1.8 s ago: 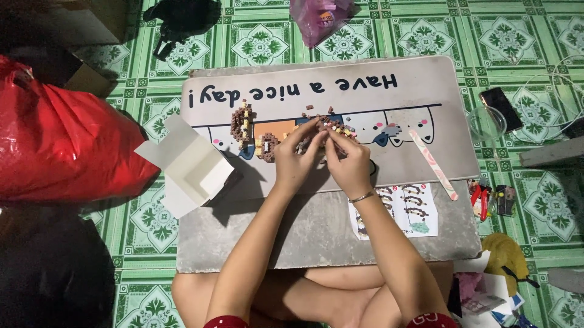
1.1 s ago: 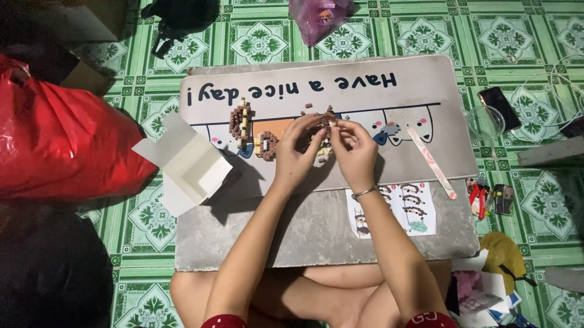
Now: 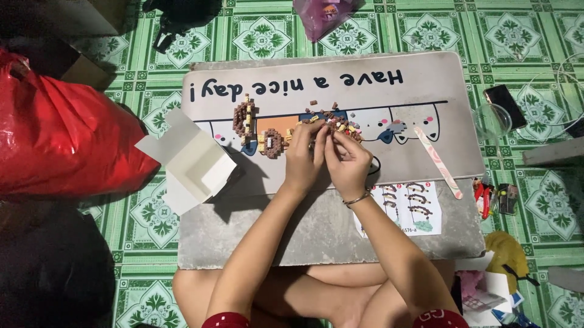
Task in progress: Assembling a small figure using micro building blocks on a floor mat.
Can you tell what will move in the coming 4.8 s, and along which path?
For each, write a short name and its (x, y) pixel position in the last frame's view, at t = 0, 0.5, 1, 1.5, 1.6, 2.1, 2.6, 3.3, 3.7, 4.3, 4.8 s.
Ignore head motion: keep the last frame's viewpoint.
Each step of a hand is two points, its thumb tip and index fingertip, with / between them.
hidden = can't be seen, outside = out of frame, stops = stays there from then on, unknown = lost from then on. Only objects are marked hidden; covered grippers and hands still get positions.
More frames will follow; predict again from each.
small brown and cream micro-block section: (328, 129) (347, 122) (348, 136) (343, 135) (342, 135) (351, 134) (344, 135) (350, 132) (346, 134) (351, 131) (348, 135)
left hand: (326, 131)/(325, 124) (314, 123)/(317, 120) (311, 116)/(318, 113) (324, 123)/(324, 121) (327, 124)/(324, 122) (321, 123)/(316, 117) (327, 126)/(326, 121) (333, 131)/(328, 120) (332, 130)/(330, 124) (331, 130)/(328, 120) (322, 131)/(320, 121)
right hand: (330, 140)/(331, 130) (351, 121)/(348, 117) (348, 125)/(342, 128) (330, 131)/(330, 128) (332, 130)/(332, 127) (342, 124)/(340, 124) (331, 129)/(331, 125) (344, 123)/(341, 120) (338, 125)/(336, 124) (342, 122)/(344, 113) (336, 128)/(334, 128)

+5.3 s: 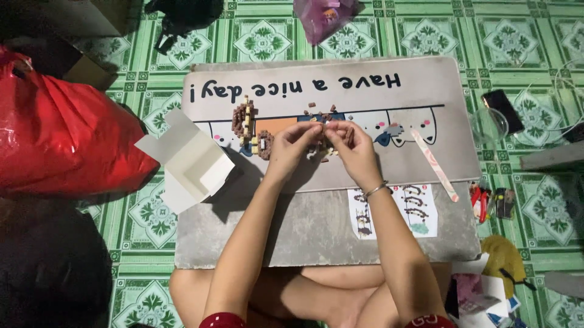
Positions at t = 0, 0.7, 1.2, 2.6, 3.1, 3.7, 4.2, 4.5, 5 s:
small brown and cream micro-block section: (341, 135) (346, 135) (345, 135) (347, 138) (338, 131) (326, 122) (327, 124) (325, 128) (321, 134)
left hand: (322, 128)/(322, 123) (329, 133)/(327, 127) (324, 132)/(324, 128) (319, 136)/(326, 126) (314, 136)/(319, 118) (316, 123)/(304, 105) (326, 131)/(314, 104) (327, 129)/(325, 118) (319, 126)/(318, 119)
right hand: (329, 132)/(330, 126) (333, 130)/(332, 128) (333, 130)/(332, 127) (332, 133)/(333, 131) (344, 130)/(340, 110) (331, 132)/(336, 113) (335, 128)/(336, 122) (329, 133)/(329, 127) (329, 132)/(328, 127)

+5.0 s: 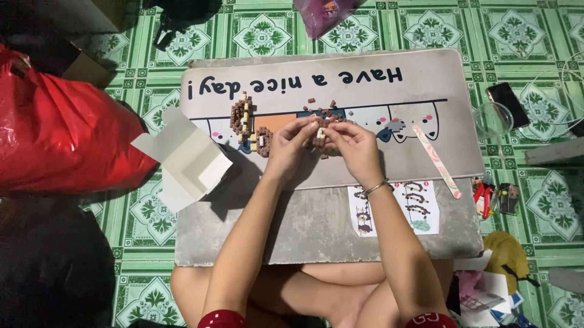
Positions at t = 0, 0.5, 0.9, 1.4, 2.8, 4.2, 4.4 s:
small brown and cream micro-block section: (320, 133) (324, 131) (325, 135) (321, 127) (328, 125) (337, 128) (315, 109)
left hand: (318, 125)/(316, 117) (327, 128)/(324, 118) (326, 128)/(323, 118) (323, 121)/(323, 109) (322, 127)/(321, 118) (336, 138)/(332, 121) (316, 125)/(314, 111)

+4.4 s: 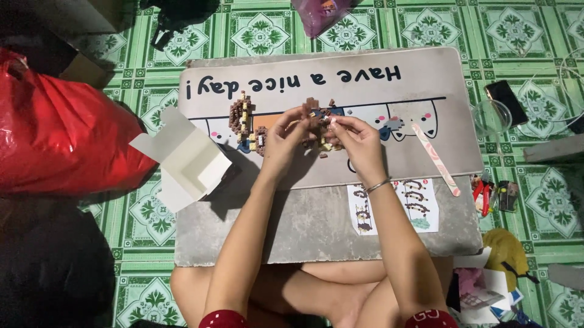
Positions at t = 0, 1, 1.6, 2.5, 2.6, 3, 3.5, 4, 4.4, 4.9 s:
small brown and cream micro-block section: (310, 108) (315, 116) (319, 117) (323, 123) (322, 112) (321, 112) (321, 112) (322, 114) stops
left hand: (312, 124)/(310, 110) (314, 124)/(320, 123) (324, 127)/(323, 123) (325, 131)/(325, 130) (318, 123)/(309, 114) (321, 126)/(317, 118) (321, 126)/(317, 121) (321, 126)/(318, 122) (321, 124)/(317, 118) (322, 129)/(319, 125)
right hand: (332, 124)/(333, 118) (322, 133)/(322, 128) (325, 130)/(326, 127) (328, 125)/(328, 117) (328, 126)/(328, 120) (328, 127)/(327, 119) (328, 128)/(328, 113) (323, 133)/(322, 123) (324, 132)/(324, 118) (323, 134)/(319, 125)

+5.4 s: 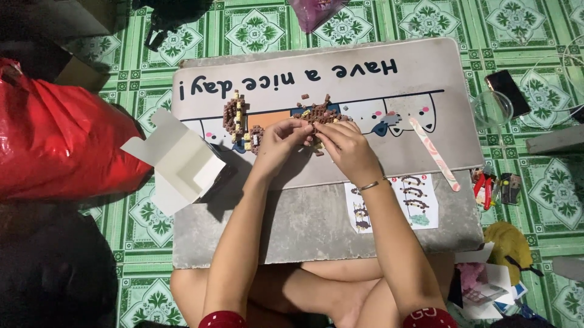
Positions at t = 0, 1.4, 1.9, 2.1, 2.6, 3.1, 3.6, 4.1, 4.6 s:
left hand: (315, 128)/(313, 125) (315, 123)/(311, 119) (312, 124)/(310, 120) (309, 119)/(305, 112) (312, 124)/(312, 119) (313, 124)/(315, 118) (313, 123)/(311, 116) (314, 120)/(314, 115) (308, 118)/(308, 114)
right hand: (319, 134)/(313, 127) (321, 129)/(318, 122) (330, 123)/(326, 115) (329, 122)/(325, 116) (320, 126)/(318, 121) (329, 123)/(324, 115) (323, 129)/(323, 125) (322, 126)/(321, 120) (318, 128)/(320, 125)

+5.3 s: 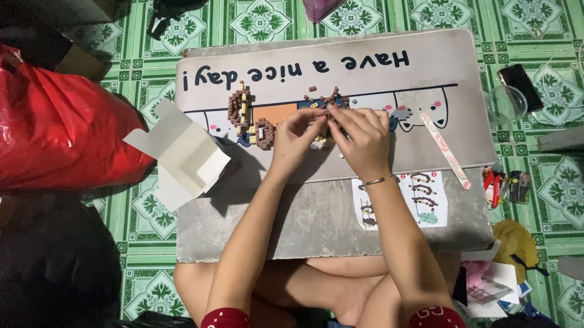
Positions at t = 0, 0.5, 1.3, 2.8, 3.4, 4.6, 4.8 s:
round brown micro-block section with white center: (261, 133) (261, 133) (261, 133) hidden hidden (304, 118) (305, 118)
left hand: (328, 119)/(325, 112) (320, 114)/(318, 109) (325, 119)/(324, 112) (294, 112)/(294, 96) (282, 127)/(264, 103) (324, 115)/(309, 95) (323, 116)/(310, 95)
right hand: (330, 119)/(328, 109) (336, 119)/(341, 106) (325, 123)/(325, 115) (338, 118)/(336, 96) (339, 117)/(335, 99) (324, 126)/(326, 115) (327, 124)/(327, 111)

